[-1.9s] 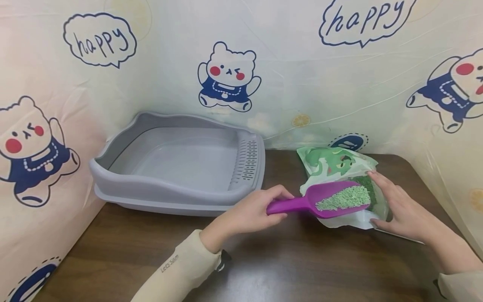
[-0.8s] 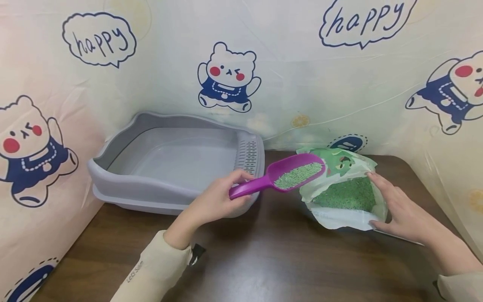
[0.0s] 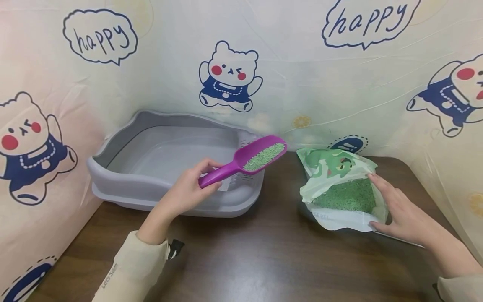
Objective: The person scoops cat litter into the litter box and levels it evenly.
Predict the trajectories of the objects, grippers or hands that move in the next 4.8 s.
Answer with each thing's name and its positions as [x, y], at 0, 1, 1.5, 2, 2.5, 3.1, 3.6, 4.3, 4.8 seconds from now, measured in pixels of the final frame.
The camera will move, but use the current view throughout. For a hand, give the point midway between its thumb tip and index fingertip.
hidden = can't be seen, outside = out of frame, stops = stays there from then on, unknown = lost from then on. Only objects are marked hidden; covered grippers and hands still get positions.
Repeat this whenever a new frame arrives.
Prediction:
purple plastic scoop: [251, 159] [215, 143] [202, 142] [191, 142] [181, 142] [178, 144] [179, 150] [179, 154] [177, 156]
left hand: [215, 177] [182, 160] [169, 156] [160, 155] [149, 154] stops

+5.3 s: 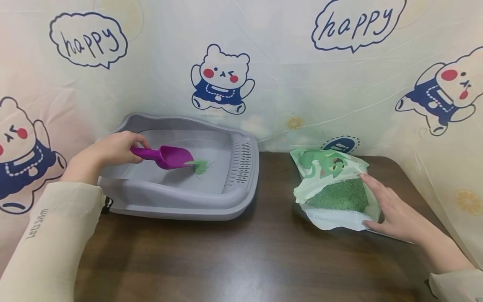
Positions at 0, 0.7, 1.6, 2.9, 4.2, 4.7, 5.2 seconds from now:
purple plastic scoop: [168, 157] [168, 154] [186, 141] [239, 160] [296, 191] [315, 202] [323, 208]
left hand: [138, 157] [136, 154] [150, 144] [200, 165] [254, 190] [276, 198] [287, 205]

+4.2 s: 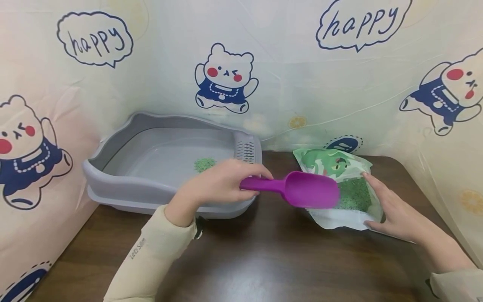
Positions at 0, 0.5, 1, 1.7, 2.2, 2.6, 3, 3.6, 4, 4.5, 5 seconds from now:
purple plastic scoop: [300, 190] [318, 201] [327, 207] [323, 200] [323, 200] [322, 199] [323, 197] [324, 196] [328, 196] [331, 195] [333, 195]
left hand: [258, 188] [280, 197] [291, 204] [291, 201] [292, 200] [293, 199] [295, 198] [298, 198] [304, 198] [308, 198] [311, 198]

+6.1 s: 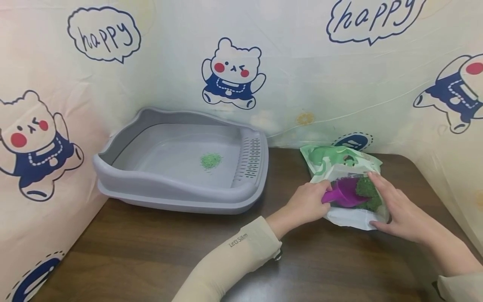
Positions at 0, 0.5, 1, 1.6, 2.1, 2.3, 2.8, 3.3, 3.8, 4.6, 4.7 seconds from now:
purple plastic scoop: [343, 195] [344, 195] [341, 194] [340, 194] [340, 195] [340, 195] [338, 197] [338, 199] [342, 193] [328, 180] [323, 178]
left hand: [322, 198] [324, 197] [322, 198] [315, 199] [309, 202] [308, 202] [301, 205] [299, 207] [300, 200] [286, 187] [282, 186]

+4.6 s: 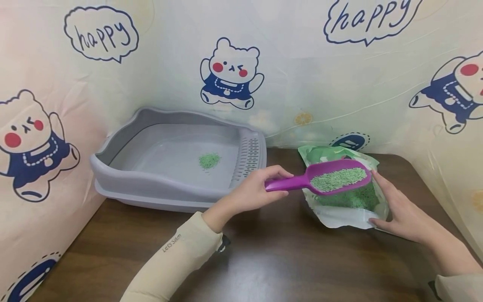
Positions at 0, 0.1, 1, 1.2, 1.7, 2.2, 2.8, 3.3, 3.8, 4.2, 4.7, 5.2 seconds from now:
purple plastic scoop: [327, 179] [322, 177] [276, 158] [266, 154] [236, 147] [218, 140] [200, 135] [189, 133] [185, 137] [184, 142] [183, 146] [182, 147]
left hand: [284, 186] [281, 185] [240, 170] [230, 167] [204, 162] [185, 156] [167, 149] [157, 146] [154, 148] stops

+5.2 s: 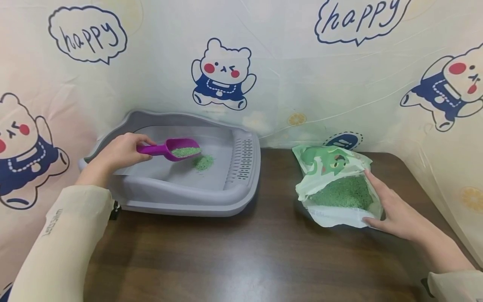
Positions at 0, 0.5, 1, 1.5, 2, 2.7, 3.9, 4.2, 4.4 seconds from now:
purple plastic scoop: [174, 149] [172, 149] [168, 149] [168, 149] [169, 150] [179, 146] [202, 142] [215, 143] [224, 145]
left hand: [146, 152] [143, 151] [140, 150] [140, 149] [140, 150] [146, 149] [167, 150] [179, 152] [186, 154]

